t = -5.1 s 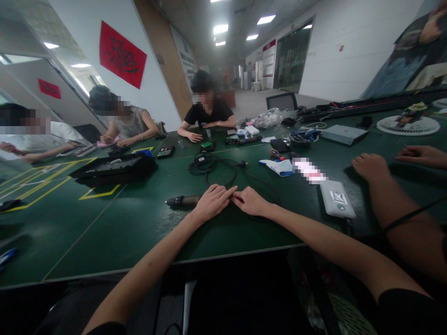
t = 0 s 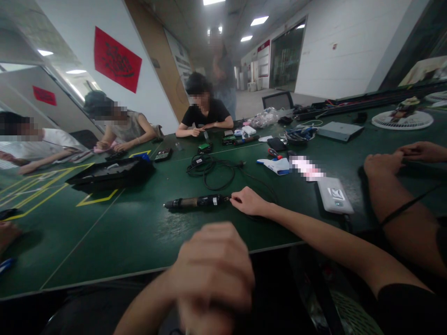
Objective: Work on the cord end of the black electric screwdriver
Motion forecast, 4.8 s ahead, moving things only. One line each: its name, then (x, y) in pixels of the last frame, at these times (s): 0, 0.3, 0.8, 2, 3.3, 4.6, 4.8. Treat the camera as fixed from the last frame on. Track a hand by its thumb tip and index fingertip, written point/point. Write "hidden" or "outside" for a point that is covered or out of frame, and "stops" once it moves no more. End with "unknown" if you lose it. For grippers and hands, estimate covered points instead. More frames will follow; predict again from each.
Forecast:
left hand: (239, 279)/(246, 274) (226, 203)/(231, 201) (226, 201)/(231, 194) (226, 201)/(235, 189) stops

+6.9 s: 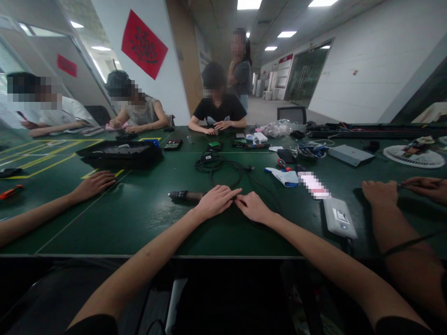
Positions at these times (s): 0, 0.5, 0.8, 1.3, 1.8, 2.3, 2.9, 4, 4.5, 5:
black electric screwdriver with cord: (200, 196) (200, 197) (201, 197) (200, 198) (154, 194) (106, 207) (165, 198) (192, 197) stops
left hand: (232, 201)/(241, 190) (231, 202)/(241, 190) (232, 202)/(241, 188) (231, 200)/(240, 184) (189, 185)/(193, 178) (153, 183)/(142, 180) (220, 196)/(217, 199) (208, 212)/(210, 207) unknown
right hand: (236, 200)/(239, 206) (235, 201)/(238, 206) (235, 200)/(239, 207) (235, 202)/(237, 207) (248, 190)/(244, 191) (246, 192)/(243, 193) (241, 201)/(235, 202) (252, 207)/(251, 206) (240, 211)/(243, 210) (239, 214)/(240, 213)

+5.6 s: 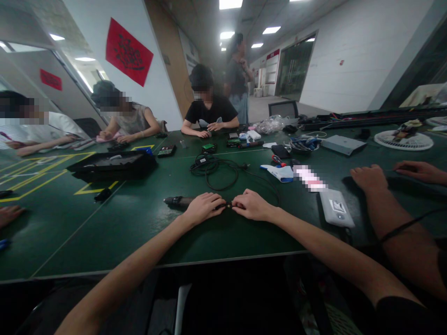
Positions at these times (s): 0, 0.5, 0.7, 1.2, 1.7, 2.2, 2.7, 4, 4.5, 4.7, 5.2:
left hand: (224, 208)/(225, 203) (230, 208)/(230, 204) (231, 207)/(232, 203) (232, 207)/(236, 204) (233, 207)/(235, 204) (234, 205)/(234, 203) (231, 205)/(236, 201) (231, 205)/(241, 195) stops
right hand: (234, 209)/(234, 208) (240, 207)/(242, 207) (240, 206)/(243, 206) (238, 206)/(240, 206) (237, 207)/(240, 207) (237, 207)/(239, 208) (237, 205)/(240, 207) (237, 205)/(239, 205) stops

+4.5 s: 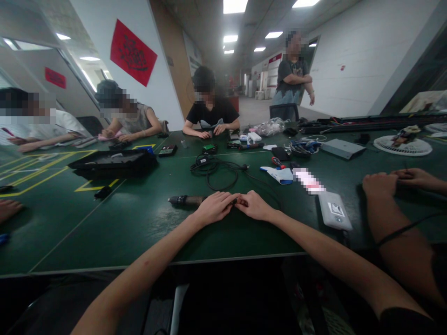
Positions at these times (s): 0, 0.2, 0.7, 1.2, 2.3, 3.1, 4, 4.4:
left hand: (231, 206)/(240, 196) (231, 205)/(239, 196) (231, 206)/(241, 197) (230, 205)/(239, 195) (231, 204)/(229, 202) stops

